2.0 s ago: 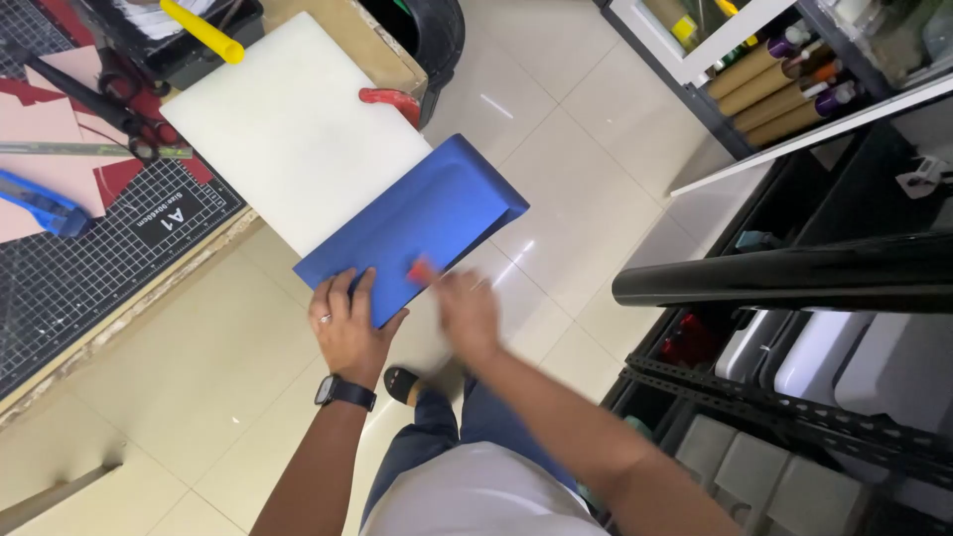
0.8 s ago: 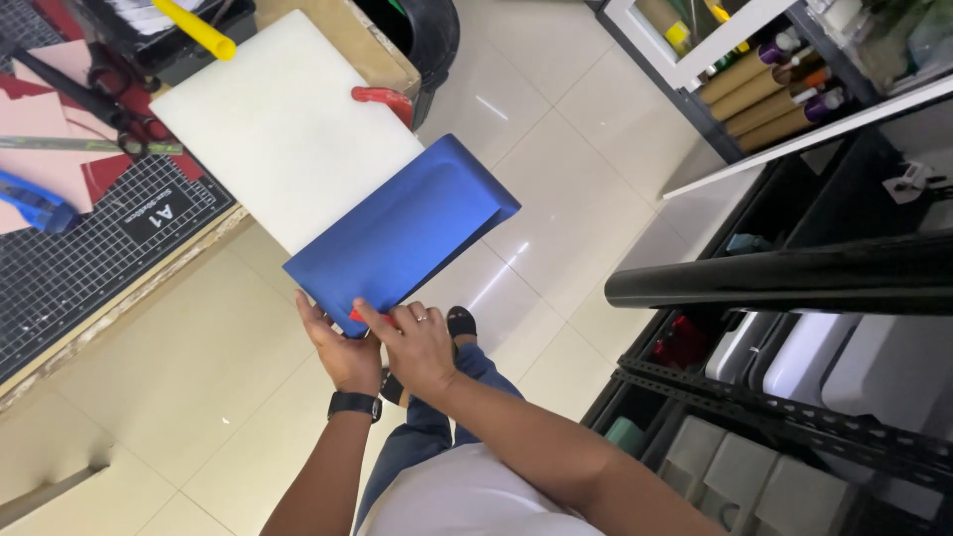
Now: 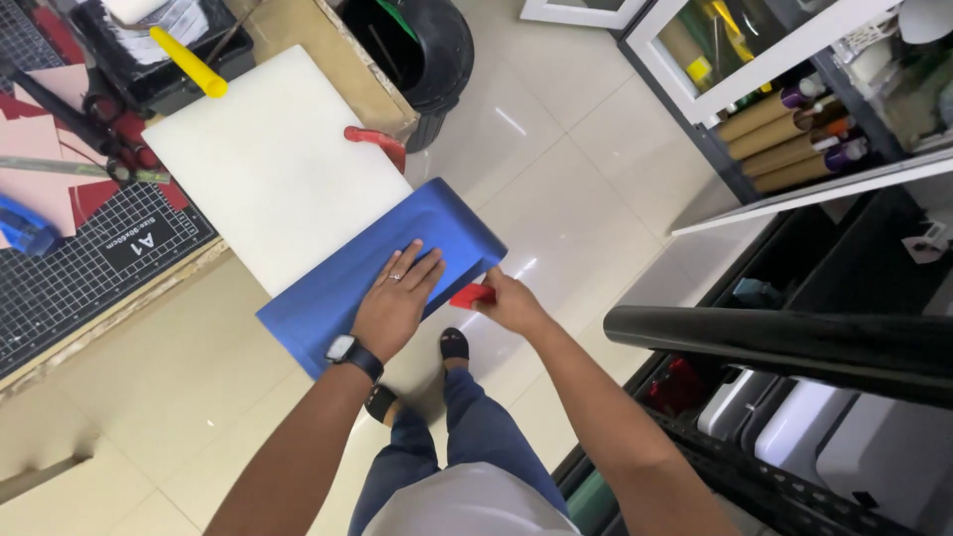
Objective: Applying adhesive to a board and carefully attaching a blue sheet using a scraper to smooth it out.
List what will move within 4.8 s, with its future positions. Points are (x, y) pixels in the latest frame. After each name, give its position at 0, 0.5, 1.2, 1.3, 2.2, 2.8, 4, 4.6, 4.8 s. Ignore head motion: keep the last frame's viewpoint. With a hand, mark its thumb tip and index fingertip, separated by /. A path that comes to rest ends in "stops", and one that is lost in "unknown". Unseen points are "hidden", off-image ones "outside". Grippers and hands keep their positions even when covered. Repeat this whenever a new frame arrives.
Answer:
red scraper: (472, 296) (482, 314) (452, 255) (448, 251) (420, 247) (402, 242) (381, 273) (391, 277) (381, 264)
blue sheet: (381, 277) (363, 285) (366, 297) (366, 300) (363, 292) stops
left hand: (423, 292)/(443, 264) (445, 243)/(455, 233) (442, 195)/(440, 213) (439, 190)/(436, 208) (412, 328)/(378, 276) (403, 334)/(355, 281) (384, 345)/(303, 305) stops
right hand: (469, 308)/(480, 285) (493, 319)/(483, 288) (468, 250)/(455, 251) (467, 244)/(453, 245) (439, 242)/(420, 240) (420, 237)/(399, 231) (407, 270)/(369, 264) (411, 276)/(367, 272) (401, 264)/(358, 257)

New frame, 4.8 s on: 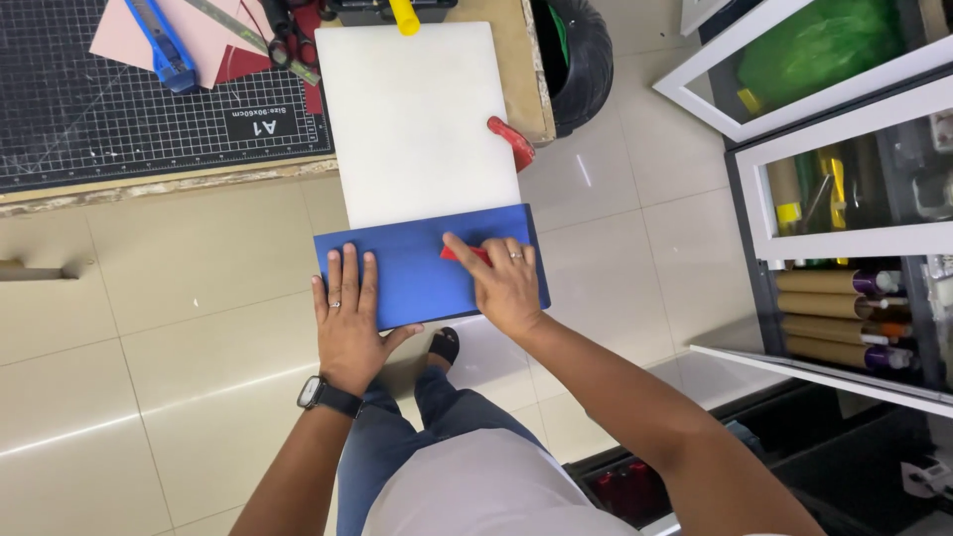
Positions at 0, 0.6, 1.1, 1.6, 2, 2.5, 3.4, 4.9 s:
red scraper: (462, 255) (460, 263) (459, 263) (468, 284) (465, 280) (443, 219) (491, 219) (399, 227)
blue sheet: (429, 266) (429, 266) (429, 266) (429, 266) (429, 266) (429, 266) (429, 266) (452, 269)
left hand: (422, 328)/(372, 255) (423, 328)/(373, 256) (423, 330)/(374, 256) (422, 328)/(373, 256) (422, 328)/(373, 255) (430, 332)/(403, 264) (460, 320)/(458, 263) (420, 329)/(354, 270)
right hand: (478, 263)/(447, 238) (475, 271)/(442, 249) (473, 263)/(436, 251) (483, 287)/(445, 282) (482, 287)/(448, 279) (461, 228)/(435, 206) (511, 221)/(485, 208) (422, 229)/(392, 214)

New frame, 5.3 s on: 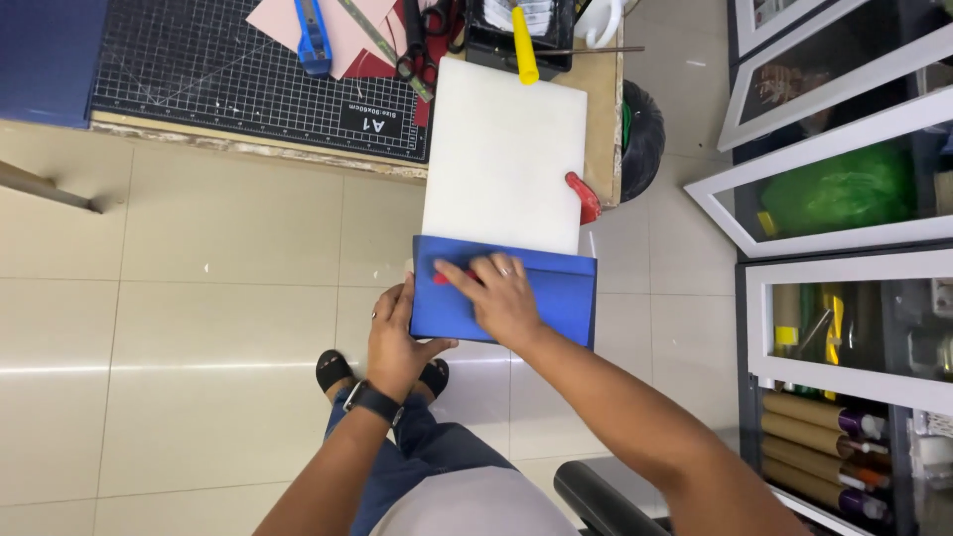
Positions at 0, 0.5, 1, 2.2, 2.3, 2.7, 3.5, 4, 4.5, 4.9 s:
red scraper: (447, 277) (497, 254) (440, 248) (487, 263) (562, 277) (549, 280) (462, 281) (421, 252) (401, 314) (396, 315)
left hand: (454, 343)/(409, 274) (454, 341)/(408, 274) (454, 340)/(409, 273) (447, 340)/(408, 273) (447, 342)/(408, 272) (437, 341)/(409, 272) (412, 335)/(412, 274) (396, 315)/(412, 275) (391, 303)/(411, 272) (388, 302)/(410, 274)
right hand: (467, 285)/(439, 265) (512, 263)/(495, 240) (457, 254)/(439, 233) (484, 286)/(494, 274) (555, 294)/(578, 267) (547, 300)/(572, 269) (464, 300)/(481, 260) (435, 265)/(425, 240) (426, 327)/(407, 307) (421, 329)/(404, 308)

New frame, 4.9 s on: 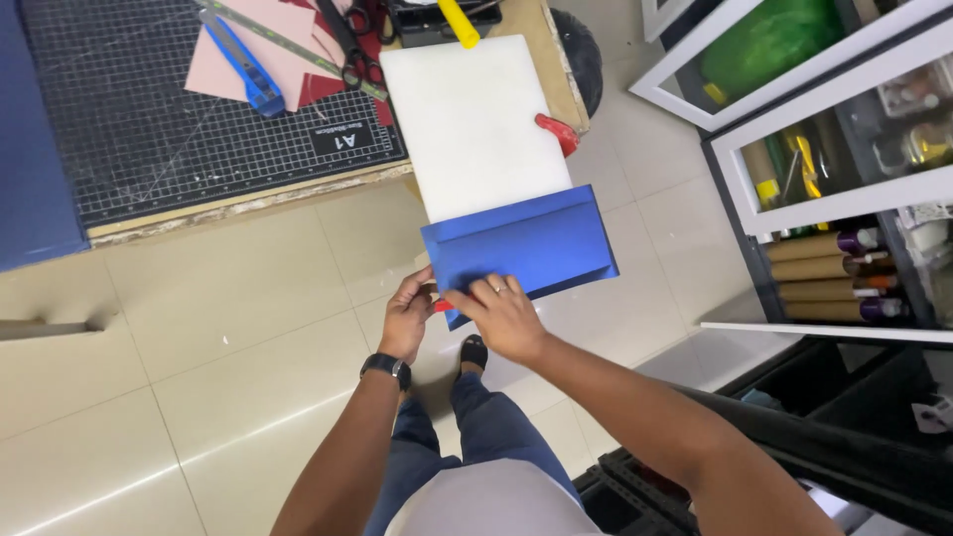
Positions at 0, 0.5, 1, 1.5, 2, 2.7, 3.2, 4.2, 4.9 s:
red scraper: (444, 304) (432, 254) (436, 277) (440, 309) (432, 278) (477, 295) (441, 272) (600, 252) (483, 297)
left hand: (428, 297)/(436, 265) (427, 296)/(436, 266) (430, 298)/(437, 268) (429, 301)/(437, 270) (428, 305)/(436, 275) (445, 286)/(441, 286) (447, 287)/(442, 285) (447, 285)/(441, 282) (469, 286)/(444, 281)
right hand: (470, 307)/(448, 295) (453, 262)/(432, 241) (460, 284)/(440, 270) (466, 310)/(443, 299) (455, 282)/(434, 266) (491, 303)/(475, 281) (461, 277)/(444, 264) (602, 267)/(620, 238) (495, 318)/(489, 285)

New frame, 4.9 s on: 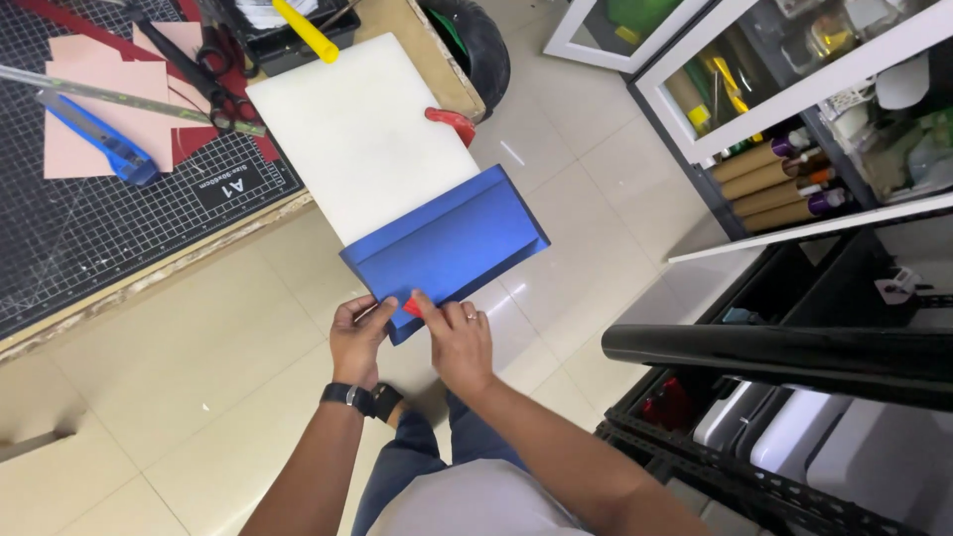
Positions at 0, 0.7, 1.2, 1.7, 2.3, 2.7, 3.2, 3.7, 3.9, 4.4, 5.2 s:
red scraper: (415, 307) (504, 210) (410, 236) (363, 283) (507, 235) (507, 243) (463, 279) (423, 296) (484, 258) (433, 307) (437, 307)
left hand: (396, 301)/(374, 301) (383, 295)/(369, 300) (372, 296)/(371, 300) (346, 295)/(365, 302) (353, 293)/(370, 300) (358, 292)/(367, 297) (424, 314)/(412, 281) stops
right hand: (435, 324)/(416, 294) (506, 230)/(515, 197) (427, 262)/(419, 224) (386, 302)/(364, 272) (509, 252)/(518, 222) (514, 264)/(516, 231) (469, 295)/(473, 263) (438, 318)/(423, 287) (495, 279)/(491, 246) (444, 325)/(435, 297) (452, 322)/(438, 295)

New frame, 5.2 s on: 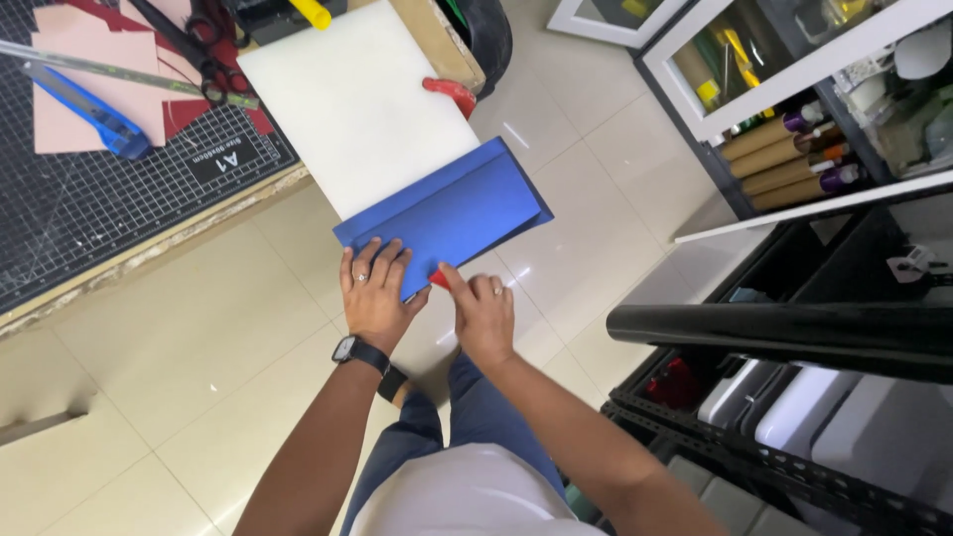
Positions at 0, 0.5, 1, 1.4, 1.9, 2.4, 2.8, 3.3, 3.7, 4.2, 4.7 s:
red scraper: (441, 278) (435, 283) (438, 279) (418, 291) (471, 250) (419, 290) (463, 254) (517, 223) (526, 210) (447, 246) (536, 195)
left hand: (425, 287)/(409, 253) (423, 286)/(409, 253) (426, 286)/(409, 253) (421, 289)/(409, 252) (423, 289)/(362, 246) (424, 288)/(346, 251) (424, 293)/(344, 250) (422, 291)/(345, 250) (424, 292)/(347, 251) (426, 291)/(348, 250) (470, 295)/(438, 235)
right hand: (456, 294)/(441, 266) (452, 298)/(437, 269) (453, 297)/(440, 270) (436, 305)/(422, 278) (481, 269)/(478, 237) (439, 304)/(424, 278) (479, 275)/(467, 246) (525, 246)/(526, 212) (535, 231)/(534, 195) (475, 265)/(464, 232) (532, 204)/(544, 178)

